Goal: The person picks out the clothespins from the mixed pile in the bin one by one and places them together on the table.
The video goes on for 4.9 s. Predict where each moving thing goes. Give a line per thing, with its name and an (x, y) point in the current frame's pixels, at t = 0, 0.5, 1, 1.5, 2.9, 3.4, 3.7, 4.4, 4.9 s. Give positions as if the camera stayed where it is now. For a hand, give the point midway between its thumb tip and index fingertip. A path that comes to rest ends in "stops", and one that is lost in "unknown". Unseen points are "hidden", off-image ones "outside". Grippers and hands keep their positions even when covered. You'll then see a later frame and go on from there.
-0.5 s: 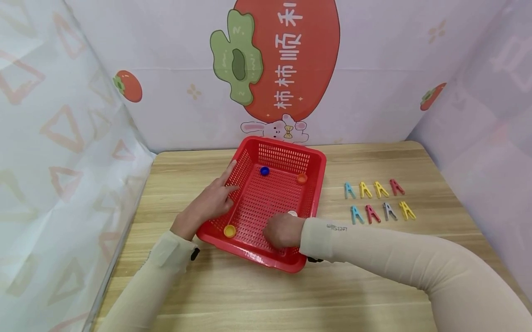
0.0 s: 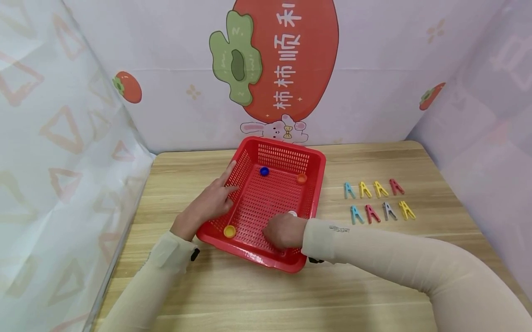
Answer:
right hand: (276, 248) (276, 236) (287, 225) (295, 216) (341, 211) (360, 216) (369, 221) (377, 236) (380, 244)

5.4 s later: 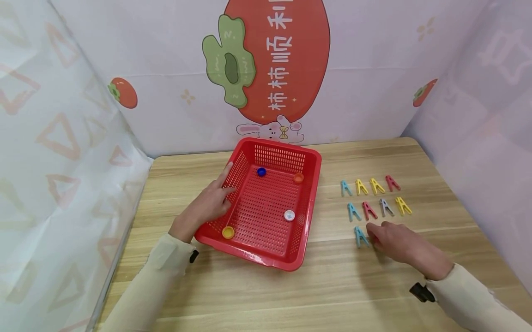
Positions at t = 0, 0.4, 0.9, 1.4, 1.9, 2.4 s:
right hand: (375, 242) (374, 243) (373, 243) (373, 240) (372, 208) (354, 185)

